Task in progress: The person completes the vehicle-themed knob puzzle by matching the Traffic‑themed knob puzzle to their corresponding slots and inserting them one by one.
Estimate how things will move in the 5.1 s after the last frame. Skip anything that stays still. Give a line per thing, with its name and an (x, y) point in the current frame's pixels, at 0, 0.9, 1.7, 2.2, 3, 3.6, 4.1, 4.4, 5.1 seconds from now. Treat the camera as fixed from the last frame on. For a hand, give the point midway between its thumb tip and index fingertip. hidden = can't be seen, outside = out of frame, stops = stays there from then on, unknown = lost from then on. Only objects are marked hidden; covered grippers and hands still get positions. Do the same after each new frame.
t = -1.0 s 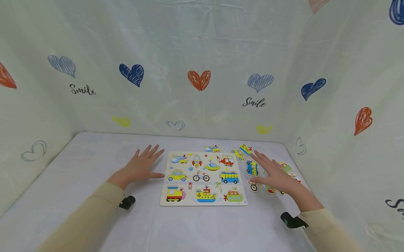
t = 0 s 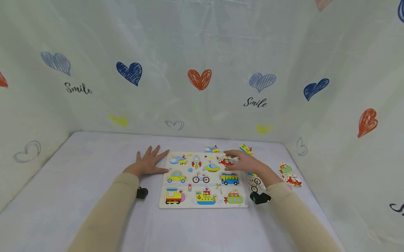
blue and yellow helicopter puzzle piece: (212, 150) (212, 150) (211, 149) (210, 148) (196, 152) (184, 154) (176, 155) (176, 157) (176, 159)
right hand: (223, 161) (210, 149) (208, 148) (208, 146) (193, 150) (180, 153) (173, 154) (173, 156) (173, 158)

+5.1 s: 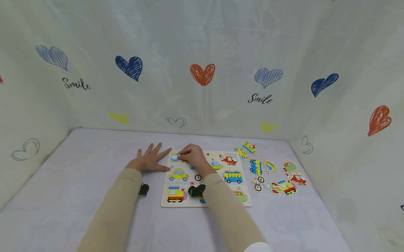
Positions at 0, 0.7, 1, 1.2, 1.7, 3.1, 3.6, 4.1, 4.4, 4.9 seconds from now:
rocket puzzle piece: (273, 188) (273, 188) (273, 188) (273, 188) (273, 188) (273, 188) (273, 188) (274, 187) (272, 188) (263, 183)
right hand: (174, 156) (175, 157) (177, 154) (185, 152) (202, 153) (263, 179) (271, 187) (270, 188) (269, 188) (259, 182)

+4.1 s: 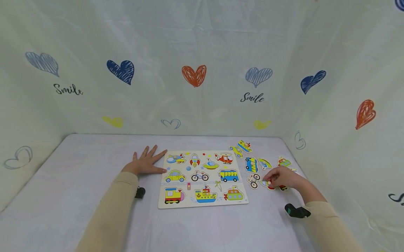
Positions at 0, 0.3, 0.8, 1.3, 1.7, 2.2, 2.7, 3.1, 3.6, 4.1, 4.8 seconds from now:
rocket puzzle piece: (269, 184) (267, 184) (258, 180) (245, 176) (229, 172) (211, 168) (199, 162) (196, 161) stops
right hand: (266, 185) (264, 185) (255, 179) (240, 175) (224, 172) (208, 166) (197, 162) (194, 161) (191, 162) stops

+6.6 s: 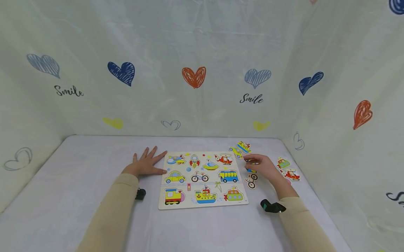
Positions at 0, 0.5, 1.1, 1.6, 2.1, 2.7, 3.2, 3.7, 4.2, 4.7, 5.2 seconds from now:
yellow flying saucer puzzle piece: hidden hidden (264, 164) (263, 164) (260, 163) (242, 163) (228, 164) (217, 164) (211, 164) stops
right hand: (243, 163) (259, 163) (261, 164) (261, 164) (258, 160) (240, 161) (226, 162) (215, 163) (209, 163) (207, 165) (207, 166)

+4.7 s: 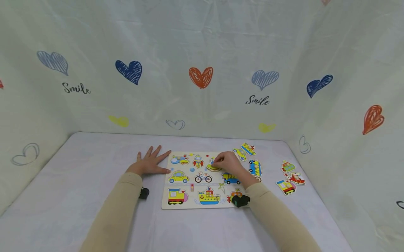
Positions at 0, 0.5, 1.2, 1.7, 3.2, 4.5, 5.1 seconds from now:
right hand: (211, 166) (211, 167) (211, 168) (211, 167) (244, 166) (292, 181) (296, 179)

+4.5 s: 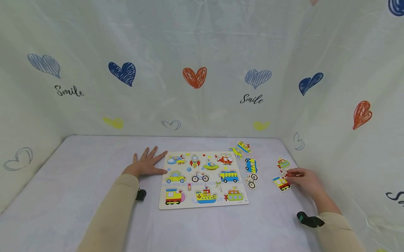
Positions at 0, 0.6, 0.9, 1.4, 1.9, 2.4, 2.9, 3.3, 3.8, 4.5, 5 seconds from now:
red helicopter puzzle piece: (292, 175) (292, 175) (291, 175) (287, 174) (279, 171) (268, 168) (252, 165) (241, 163) (230, 161) (225, 160) (224, 159)
right hand: (287, 178) (291, 176) (290, 176) (289, 176) (280, 172) (267, 168) (251, 165) (240, 163) (229, 160) (221, 159) (221, 159)

